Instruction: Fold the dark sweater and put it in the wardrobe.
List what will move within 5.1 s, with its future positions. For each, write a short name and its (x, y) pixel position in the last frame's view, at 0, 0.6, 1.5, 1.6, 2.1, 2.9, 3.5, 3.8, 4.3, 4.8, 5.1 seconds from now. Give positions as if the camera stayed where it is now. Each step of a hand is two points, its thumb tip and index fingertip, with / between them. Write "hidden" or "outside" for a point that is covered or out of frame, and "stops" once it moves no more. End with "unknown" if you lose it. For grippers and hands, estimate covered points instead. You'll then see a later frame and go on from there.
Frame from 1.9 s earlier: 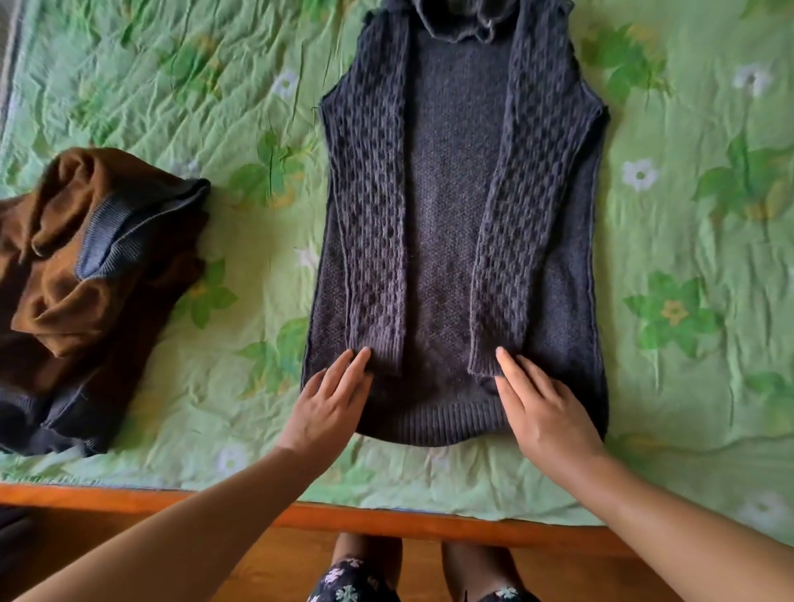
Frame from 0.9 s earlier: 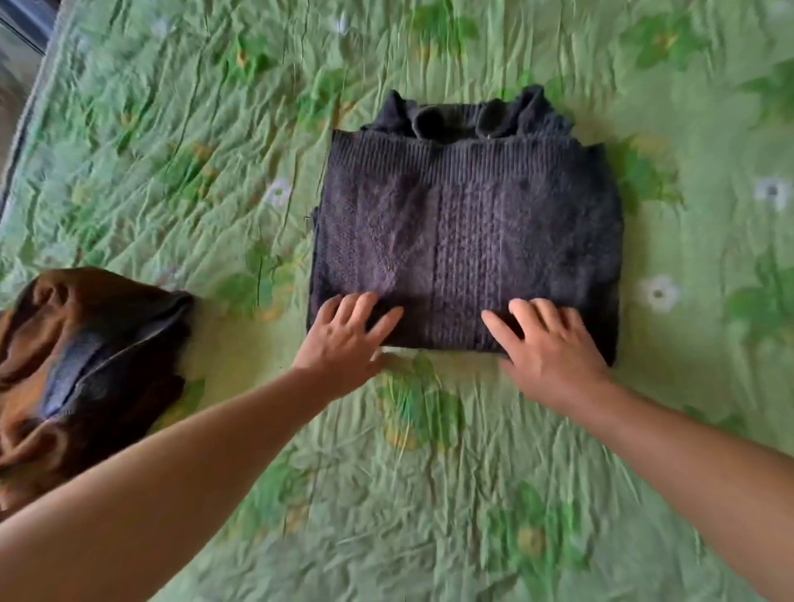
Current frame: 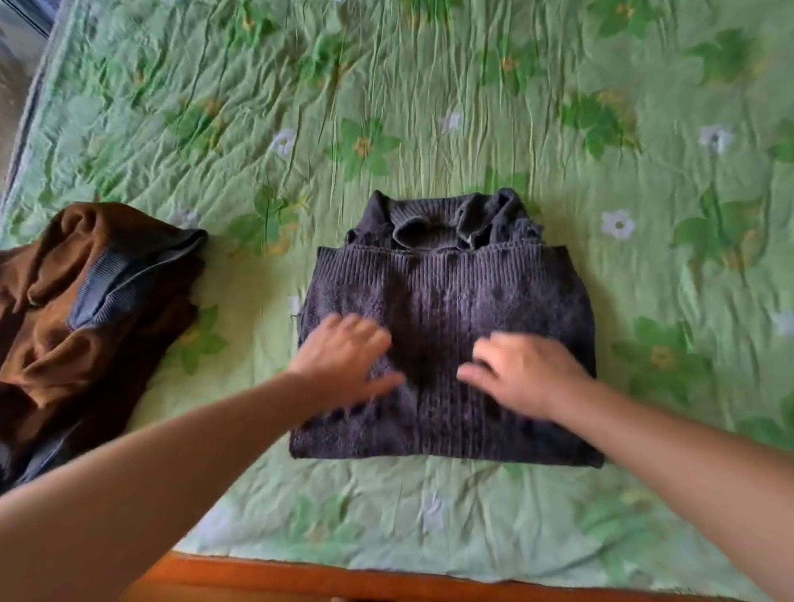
dark grey knit sweater: (447, 338) (444, 335) (444, 337) (445, 337) (447, 342) (451, 319) (449, 308) stops
left hand: (400, 376)/(379, 346) (332, 327)/(339, 309) (349, 248)/(309, 222) (364, 303)/(324, 272) (345, 368)/(370, 296) (358, 379)/(348, 320) (291, 173)/(286, 145) (400, 309)/(395, 259) (402, 262)/(395, 216) (394, 263)/(382, 220) (343, 348)/(290, 319)
right hand: (458, 370)/(480, 358) (546, 343)/(548, 330) (503, 349)/(526, 302) (498, 349)/(525, 312) (509, 364)/(484, 317) (506, 391)/(511, 329) (577, 160)/(585, 129) (462, 328)/(465, 283) (454, 267)/(465, 222) (457, 258)/(468, 214) (463, 249)/(465, 204)

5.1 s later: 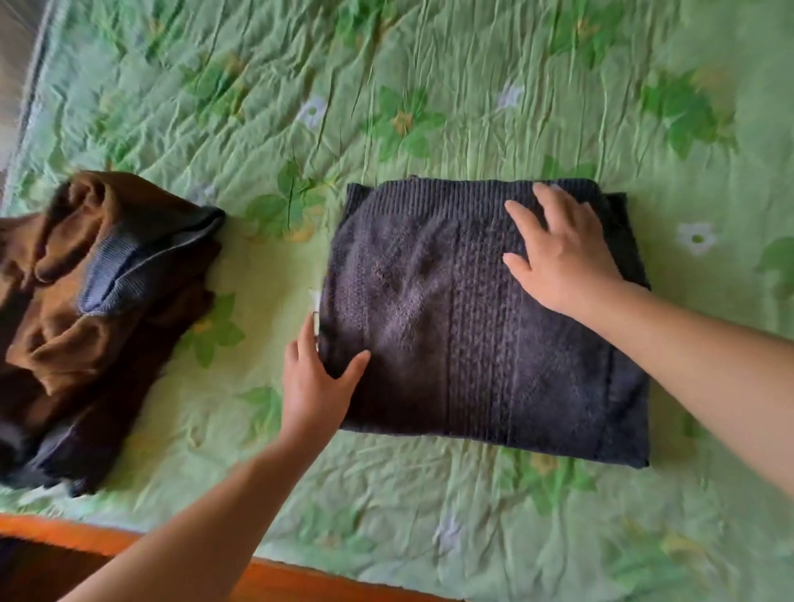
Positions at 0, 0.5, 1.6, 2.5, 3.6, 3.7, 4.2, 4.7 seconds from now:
dark grey knit sweater: (484, 317) (481, 336) outside (412, 299) (414, 285) (414, 291) (386, 292) (353, 272)
left hand: (366, 355)/(310, 317) (364, 386)/(350, 359) (283, 209)/(290, 154) (352, 352)/(343, 329) (372, 233)/(361, 210) (392, 235)/(387, 209) (348, 171)/(359, 186) (162, 258)/(155, 230)
right hand: (509, 255)/(517, 202) (378, 275)/(354, 271) (543, 137)/(500, 93) (426, 322)/(446, 299) (447, 94)/(480, 91) (471, 144)/(504, 151) (330, 232)/(327, 202) (365, 152)/(346, 91)

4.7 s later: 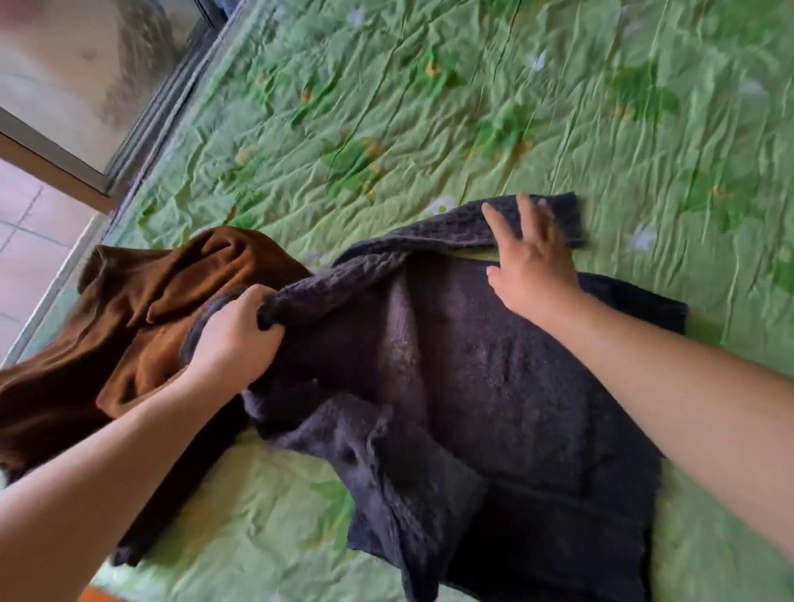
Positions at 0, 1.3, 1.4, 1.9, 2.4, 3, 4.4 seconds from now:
dark grey knit sweater: (465, 385) (522, 391) (518, 408) (532, 434) (529, 435) (518, 433) (523, 426)
left hand: (279, 330)/(277, 299) (743, 330)/(674, 292) (709, 397)/(673, 338) (498, 524)/(507, 461) (497, 568)/(513, 511) (494, 309)/(505, 261) (506, 300)/(504, 242)
right hand: (495, 265)/(492, 207) (704, 359)/(619, 348) (736, 402)/(641, 403) (600, 454)/(591, 442) (618, 538)/(655, 524) (635, 339)/(635, 338) (603, 322)/(630, 276)

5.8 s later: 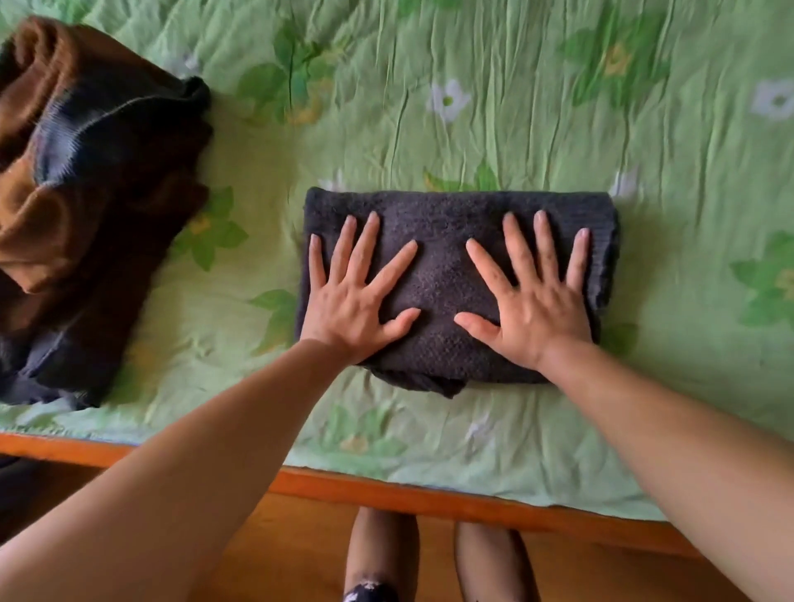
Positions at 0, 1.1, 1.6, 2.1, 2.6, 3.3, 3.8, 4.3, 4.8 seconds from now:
dark grey knit sweater: (454, 288) (454, 299) (460, 298) (586, 366) hidden hidden hidden hidden hidden
left hand: (417, 310)/(407, 244) (346, 301)/(337, 248) (354, 304)/(342, 251) (363, 349)/(346, 216) unknown
right hand: (461, 309)/(477, 239) (548, 315)/(616, 238) (564, 305)/(558, 290) outside unknown

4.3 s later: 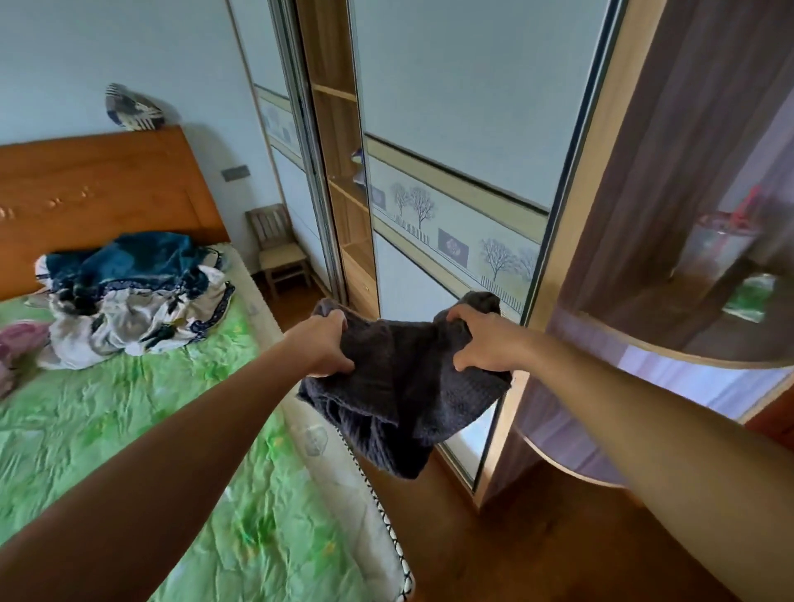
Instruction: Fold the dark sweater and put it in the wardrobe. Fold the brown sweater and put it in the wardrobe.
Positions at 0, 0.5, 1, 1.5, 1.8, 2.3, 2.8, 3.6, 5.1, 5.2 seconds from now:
dark grey knit sweater: (404, 385) (382, 320) (315, 248) (289, 189) (277, 149) (282, 86) (325, 70) (367, 69) (363, 59) (364, 60)
left hand: (354, 367)/(343, 330) (337, 320)/(316, 295) (280, 244)/(263, 227) (259, 180)/(248, 167) (251, 132)/(244, 126) (264, 66)/(262, 57) (310, 55)/(310, 45) (349, 72)/(344, 74) (366, 75)/(372, 67) (365, 77)/(371, 68)
right hand: (457, 362)/(448, 315) (416, 297)/(401, 270) (336, 225)/(328, 209) (308, 167)/(307, 154) (296, 122)/(296, 117) (302, 60)/(303, 56) (345, 48)/(348, 42) (400, 49)/(402, 42) (351, 60)/(376, 64) (356, 81)/(378, 70)

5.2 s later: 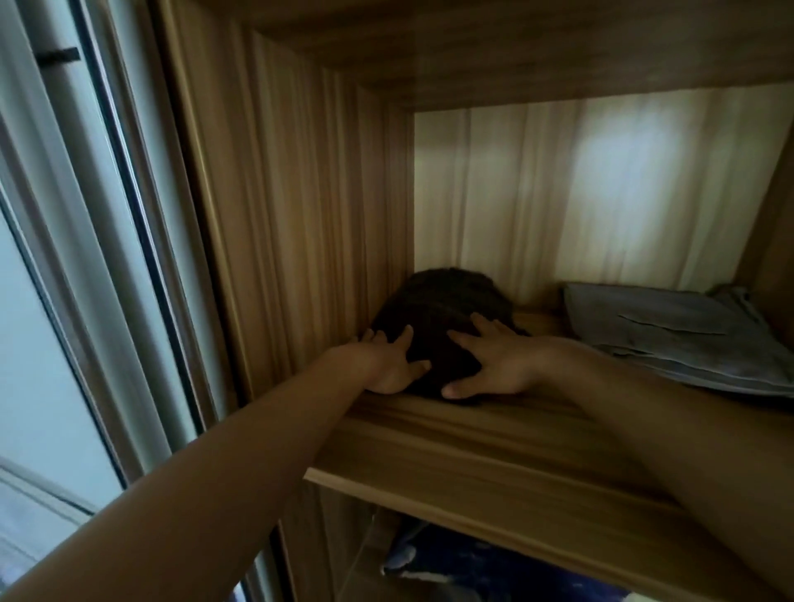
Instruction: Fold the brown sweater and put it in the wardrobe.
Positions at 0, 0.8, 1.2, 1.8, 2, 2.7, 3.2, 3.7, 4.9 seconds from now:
dark grey knit sweater: (444, 329) (452, 349) (452, 349) (452, 349) hidden hidden hidden hidden hidden
left hand: (430, 361)/(406, 324) (452, 398)/(424, 379) (566, 441)/(530, 438) outside unknown
right hand: (438, 392)/(446, 331) (555, 427)/(562, 384) (710, 491)/(725, 453) unknown

